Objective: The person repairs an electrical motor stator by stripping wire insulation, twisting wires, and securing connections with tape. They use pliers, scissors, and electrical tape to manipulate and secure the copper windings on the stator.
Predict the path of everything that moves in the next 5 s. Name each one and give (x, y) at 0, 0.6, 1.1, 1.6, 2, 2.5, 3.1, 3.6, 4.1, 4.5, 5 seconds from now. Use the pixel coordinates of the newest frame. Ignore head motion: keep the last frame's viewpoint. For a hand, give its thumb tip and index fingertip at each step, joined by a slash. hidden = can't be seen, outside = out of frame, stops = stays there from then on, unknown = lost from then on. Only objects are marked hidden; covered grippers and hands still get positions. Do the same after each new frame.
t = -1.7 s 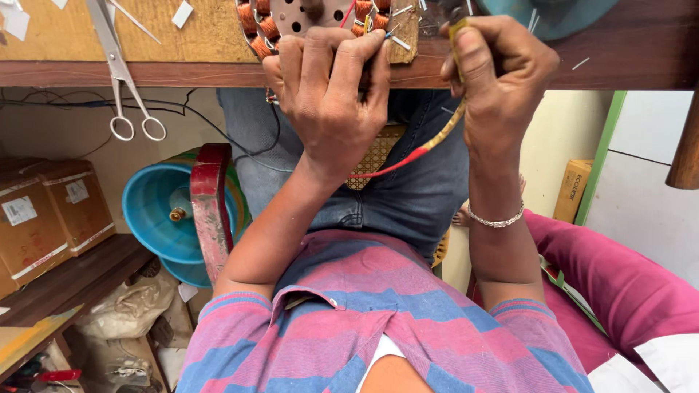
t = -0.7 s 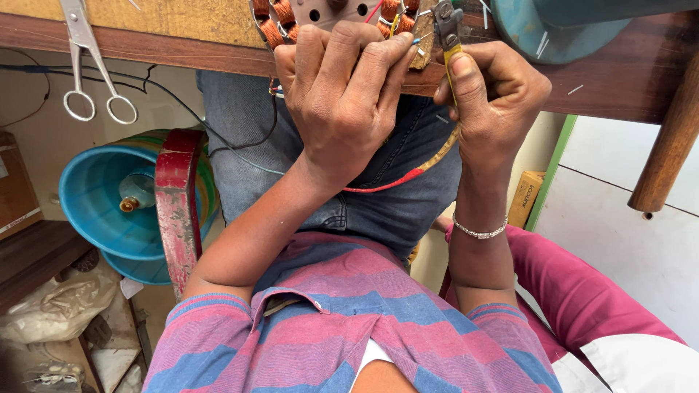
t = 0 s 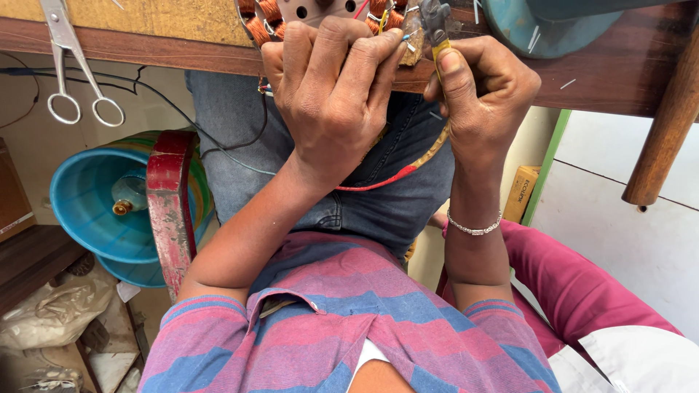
yellow-handled pliers with red lead: (440, 48) (440, 46) (440, 45) (439, 44) (440, 45) (446, 44) (441, 11) (422, 15) stops
red, yellow and blue sleeved stator wires: (377, 17) (375, 15) (376, 13) (377, 12) (377, 12) (377, 11) (366, 34) (366, 34) (318, 101) (311, 102) (332, 78)
left hand: (402, 40)/(391, 34) (395, 44)/(391, 32) (397, 42)/(391, 32) (397, 45)/(392, 31) (396, 46)/(391, 32) (395, 47)/(390, 33) (382, 91)/(365, 63) (253, 146)/(247, 141) (256, 113)/(234, 84) (264, 117)/(253, 105) (274, 136)/(264, 128)
right hand: (448, 50)/(437, 56) (446, 46)/(436, 56) (447, 48)/(435, 55) (447, 48)/(436, 57) (448, 47)/(437, 56) (453, 44)/(441, 51) (442, 15)/(442, 5) (434, 10)/(445, 8) (387, 150)/(383, 148) (305, 144)/(299, 133) (282, 140)/(245, 92)

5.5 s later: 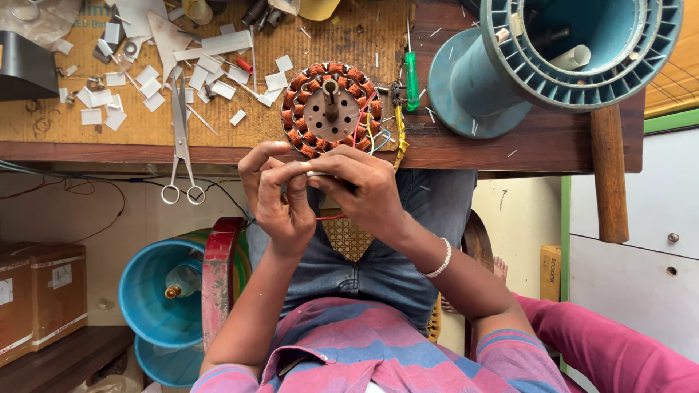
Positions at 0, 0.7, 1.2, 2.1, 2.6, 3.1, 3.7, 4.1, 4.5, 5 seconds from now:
red, yellow and blue sleeved stator wires: (360, 142) (366, 125) (366, 133) (373, 133) (372, 134) (366, 130) (359, 142) (363, 134) (337, 141) (338, 133)
thin black wire: (236, 202) (240, 210) (225, 196) (213, 185) (218, 186) (228, 199) (242, 218) (226, 201) (235, 208) (234, 207)
left hand: (302, 168)/(303, 164) (308, 177)/(295, 140) (302, 163)/(292, 168) (317, 180)/(298, 162) (303, 158)/(296, 158) (302, 176)/(294, 175) (268, 187)/(289, 197) (231, 246)/(263, 251) (315, 221)/(316, 235) (248, 175)/(261, 178)
right hand: (310, 180)/(309, 163) (312, 171)/(305, 153) (310, 174)/(307, 158) (313, 173)/(309, 161) (307, 178)/(311, 165) (308, 172)/(313, 164) (307, 182)/(312, 182) (319, 173)/(318, 173) (337, 147)/(332, 148) (347, 139)/(344, 138)

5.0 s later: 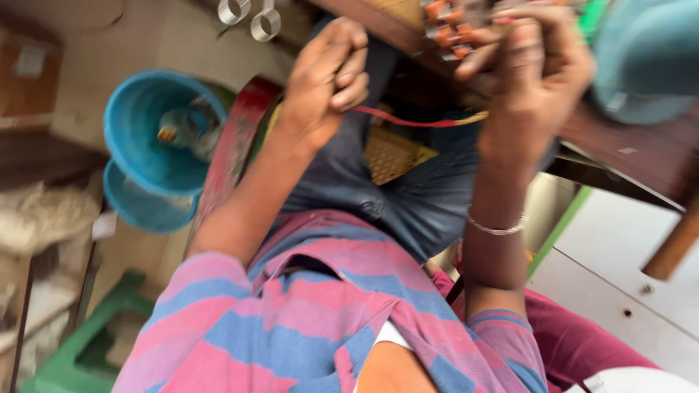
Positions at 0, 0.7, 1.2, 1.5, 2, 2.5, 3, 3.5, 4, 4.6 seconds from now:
red, yellow and blue sleeved stator wires: (508, 22) (471, 68) stops
left hand: (343, 32)/(357, 43) (383, 58)/(380, 29) (406, 31)/outside outside outside (573, 354)/(560, 312) (573, 266)/(626, 259) unknown
right hand: (522, 34)/(506, 34) (420, 135)/(424, 64) (619, 118)/(618, 89) (656, 124)/(652, 97) (683, 139)/(681, 111) (419, 183)/(421, 182) (415, 157)/(412, 157) (423, 142)/(413, 141) (417, 147)/(406, 144) (418, 149)/(405, 140)

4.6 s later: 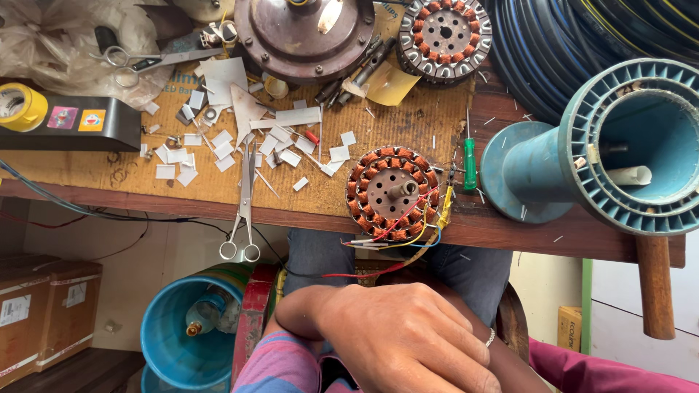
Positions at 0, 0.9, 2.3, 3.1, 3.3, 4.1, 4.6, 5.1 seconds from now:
red, yellow and blue sleeved stator wires: (399, 238) (399, 238) (399, 238) (384, 248) (385, 249) (390, 252) (403, 243) (430, 257)
left hand: outside/(455, 389) outside/(457, 382) (347, 228)/(333, 192) (330, 247)/(320, 226) (326, 257)/(312, 235) (375, 270)/(359, 241) (406, 248)/(404, 235) (434, 276)/(438, 239)
right hand: (390, 294)/(379, 284) (391, 289)/(377, 276) (383, 302)/(373, 287) (380, 303)/(372, 286) (385, 340)/(373, 320) (393, 233)/(388, 225) (407, 242)/(401, 227) (428, 273)/(441, 260)

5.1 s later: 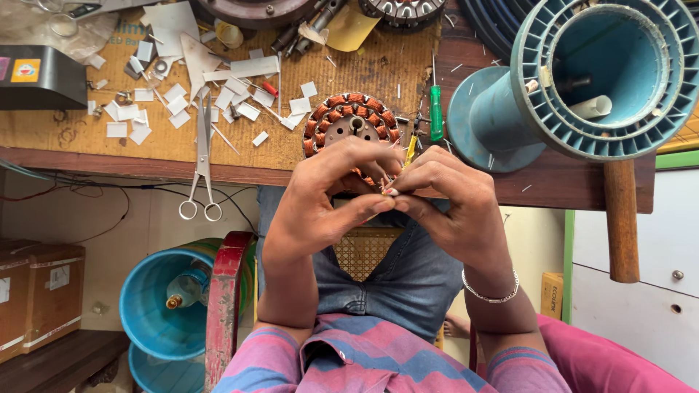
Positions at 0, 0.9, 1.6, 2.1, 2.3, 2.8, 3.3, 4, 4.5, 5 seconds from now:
red, yellow and blue sleeved stator wires: (389, 188) (352, 185) (355, 201) (324, 178) (329, 182) (323, 173) (334, 174) (366, 190) (351, 190) (347, 190)
left hand: (389, 203)/(392, 163) (320, 184)/(310, 172) (334, 202)/(292, 165) (276, 159)/(211, 127) (281, 159)/(222, 119) (279, 147)/(248, 119) (287, 165)/(244, 124) (348, 226)/(347, 197) (337, 206)/(325, 179) (324, 212)/(314, 177)
right hand: (388, 205)/(399, 189) (390, 162)/(389, 144) (373, 220)/(372, 201) (386, 196)/(387, 168) (412, 189)/(418, 172) (445, 186)/(455, 175) (390, 223)/(384, 203) (370, 233)/(364, 212) (377, 229)/(361, 196) (367, 210)/(364, 192)

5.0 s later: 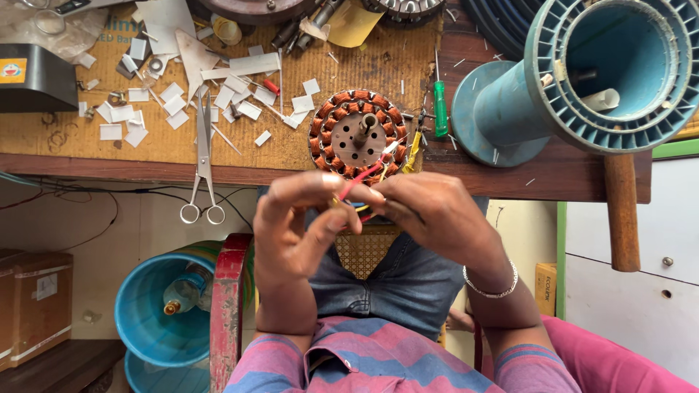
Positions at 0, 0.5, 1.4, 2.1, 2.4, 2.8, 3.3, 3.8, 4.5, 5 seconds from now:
red, yellow and blue sleeved stator wires: (358, 191) (345, 190) (352, 189) (370, 198) (347, 189) (339, 173) (352, 189) (322, 170) (357, 161) (368, 163)
left hand: (341, 214)/(331, 179) (319, 206)/(308, 174) (336, 198)/(310, 147) (368, 229)/(351, 205) (315, 198)/(276, 181) (294, 178)/(255, 158) (323, 215)/(303, 206) (236, 153)/(208, 134) (355, 146)/(342, 122) (361, 165)/(358, 151)
right hand: (378, 211)/(375, 193) (379, 196)/(379, 182) (403, 180)/(405, 167) (381, 233)/(381, 216) (395, 188)/(394, 175) (394, 164)/(392, 147) (352, 219)/(346, 202) (438, 167)/(435, 155) (385, 162)/(382, 154) (383, 159)/(380, 151)

